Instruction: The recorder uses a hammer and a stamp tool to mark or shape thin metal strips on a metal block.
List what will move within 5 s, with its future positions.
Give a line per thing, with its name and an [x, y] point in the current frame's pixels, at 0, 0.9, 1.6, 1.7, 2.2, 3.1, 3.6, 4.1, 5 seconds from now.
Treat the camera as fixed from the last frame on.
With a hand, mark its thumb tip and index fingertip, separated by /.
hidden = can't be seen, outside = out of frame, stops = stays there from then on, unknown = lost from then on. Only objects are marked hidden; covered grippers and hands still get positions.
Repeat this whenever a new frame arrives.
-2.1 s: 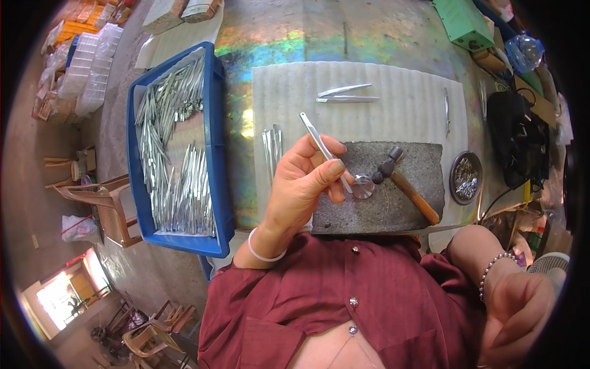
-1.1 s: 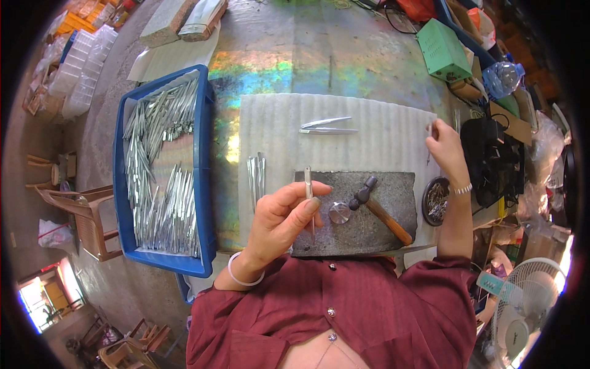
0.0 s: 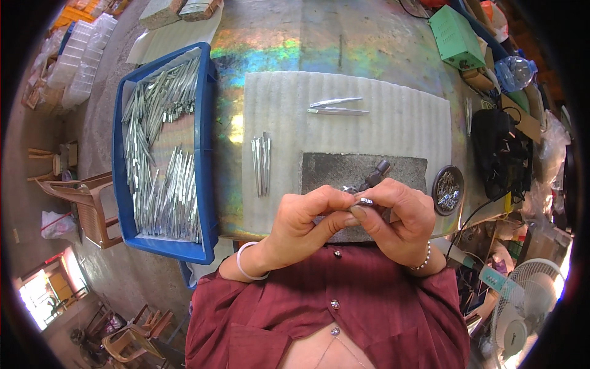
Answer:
thin metal tweezer strip: [355, 205] [359, 235] [365, 248] [364, 246] [356, 208] [362, 215] [339, 233] [338, 232] [333, 234]
slim pointed metal tool: [366, 201] [363, 226] [371, 237] [370, 237] [416, 179] [431, 129] stops
left hand: [352, 218]/[354, 201] [375, 218]/[364, 218] [382, 231]/[371, 231] [382, 228]/[371, 228] [361, 198]/[357, 192] [346, 227]/[344, 221] [343, 241]/[340, 240] [341, 240]/[342, 240] [335, 239]/[343, 237]
right hand: [357, 210]/[363, 197] [375, 182]/[381, 196] [387, 197]/[389, 212] [387, 196]/[389, 210] [431, 139]/[427, 150] [371, 215]/[371, 206] [343, 212]/[344, 212] [339, 210]/[341, 211] [332, 211]/[335, 213]

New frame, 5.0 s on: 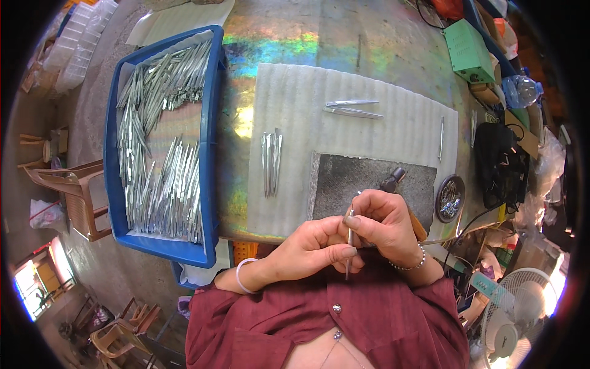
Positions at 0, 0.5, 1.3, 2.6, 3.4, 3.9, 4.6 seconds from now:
thin metal tweezer strip: [349, 242] [346, 241] [339, 242] [343, 242] [339, 252] [268, 215] [267, 151]
left hand: [352, 246]/[358, 244] [347, 246]/[353, 242] [340, 244]/[350, 242] [347, 253]/[350, 246] [345, 258]/[351, 246] [249, 200]/[258, 188] [273, 150]/[263, 138]
right hand: [351, 218]/[353, 220] [349, 217]/[349, 218] [337, 214]/[341, 215] [344, 216]/[341, 220] [346, 222]/[339, 225] [333, 251]/[328, 228] [396, 226]/[396, 215]

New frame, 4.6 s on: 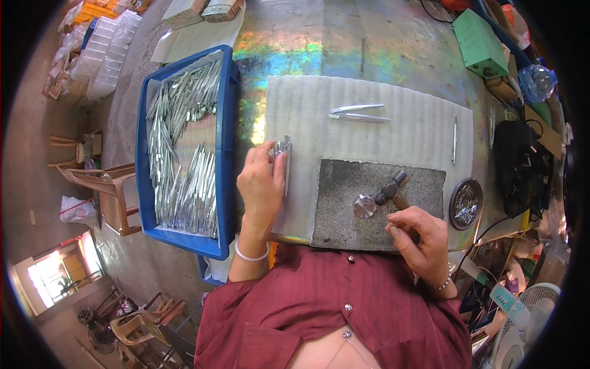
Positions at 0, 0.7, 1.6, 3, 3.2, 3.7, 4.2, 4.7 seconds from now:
ball-peen hammer with wooden handle: [399, 199] [401, 202] [469, 189] [400, 197] [391, 203] [397, 206] [400, 204] [381, 203]
thin metal tweezer strip: [358, 108] [361, 102] [326, 196] [325, 207] [325, 205] [334, 206] [326, 204] [314, 199]
left hand: [282, 155]/[273, 145] [348, 104]/[344, 99] [311, 203]/[306, 197] [333, 214]/[339, 213] [326, 207]/[338, 208] [332, 205]/[343, 205] [324, 202]/[335, 204] [338, 212]/[341, 207]
right hand: [394, 230]/[394, 218] [413, 223]/[419, 201] [468, 201]/[472, 198] [373, 225]/[374, 222] [361, 227]/[362, 227] [361, 224]/[366, 220] [367, 232]/[379, 200] [376, 220]/[382, 193]

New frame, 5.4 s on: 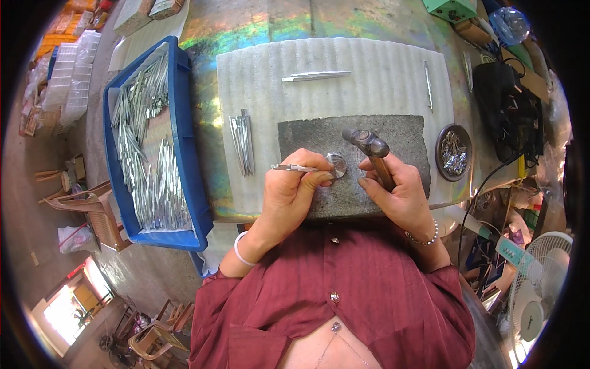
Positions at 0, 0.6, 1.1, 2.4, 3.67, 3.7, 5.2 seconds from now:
ball-peen hammer with wooden handle: [378, 163] [385, 172] [355, 239] [390, 220] [375, 146] [374, 146] [354, 139]
slim pointed metal tool: [428, 86] [428, 86] [428, 86] [428, 86] [428, 86] [428, 86] [392, 170]
thin metal tweezer strip: [302, 169] [346, 192] [345, 190] [345, 184] [265, 148] [265, 147] [326, 149]
left hand: [324, 170]/[327, 169] [334, 186]/[340, 169] [343, 192]/[338, 178] [333, 182]/[338, 175] [276, 151]/[295, 149] [276, 151]/[295, 149] [330, 173]/[338, 146]
right hand: [364, 181]/[366, 167] [360, 197]/[362, 182] [337, 218]/[344, 209] [406, 242]/[402, 212] [395, 172]/[389, 142] [393, 171]/[386, 142] [397, 152]/[387, 144]

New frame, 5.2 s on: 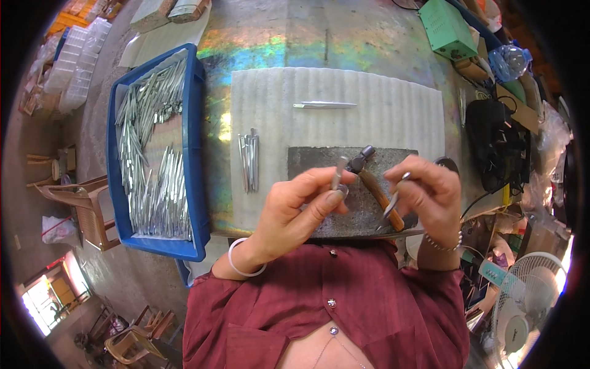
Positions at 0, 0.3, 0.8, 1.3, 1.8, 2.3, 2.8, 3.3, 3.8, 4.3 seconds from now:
slim pointed metal tool: [394, 200] [370, 196] [360, 197] [349, 196] [359, 211] [365, 227] [373, 228] [368, 229] [357, 231] [357, 227]
thin metal tweezer strip: [337, 177] [347, 191] [346, 203] [338, 214] [351, 225] [357, 241] [367, 242] [361, 241] [347, 242] [348, 238]
left hand: [339, 198]/[348, 175] [343, 209]/[349, 189] [341, 210]/[344, 197] [345, 203]/[340, 204] [365, 200]/[355, 204] [371, 224]/[361, 227] [380, 214]/[371, 226] [377, 209]/[366, 225] [361, 209]/[353, 224] [362, 205]/[355, 218]
right hand: [398, 184]/[390, 177] [360, 201]/[361, 186] [348, 205]/[354, 192] [350, 183]/[355, 188] [364, 165]/[369, 179] [378, 187]/[379, 201] [393, 190]/[391, 203] [390, 188]/[388, 200] [376, 188]/[370, 199] [375, 184]/[369, 194]

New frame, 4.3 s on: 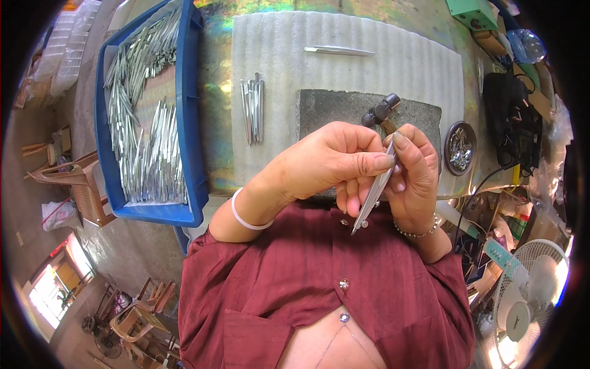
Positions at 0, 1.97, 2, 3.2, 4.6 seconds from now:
ball-peen hammer with wooden handle: [385, 122] [385, 122] [385, 122] [385, 122] [388, 139]
slim pointed metal tool: [379, 184] [446, 77] stops
thin metal tweezer strip: [372, 196] [343, 191] [343, 190] [334, 175] hidden
left hand: [389, 155]/[379, 173] [344, 203]/[346, 196] [344, 201]/[347, 195] [334, 185]/[344, 178] [306, 56]/[307, 39]
right hand: [402, 134]/[396, 145] [345, 165]/[342, 166] [344, 164]/[342, 166] [333, 147]/[332, 150] [390, 162]/[403, 134]

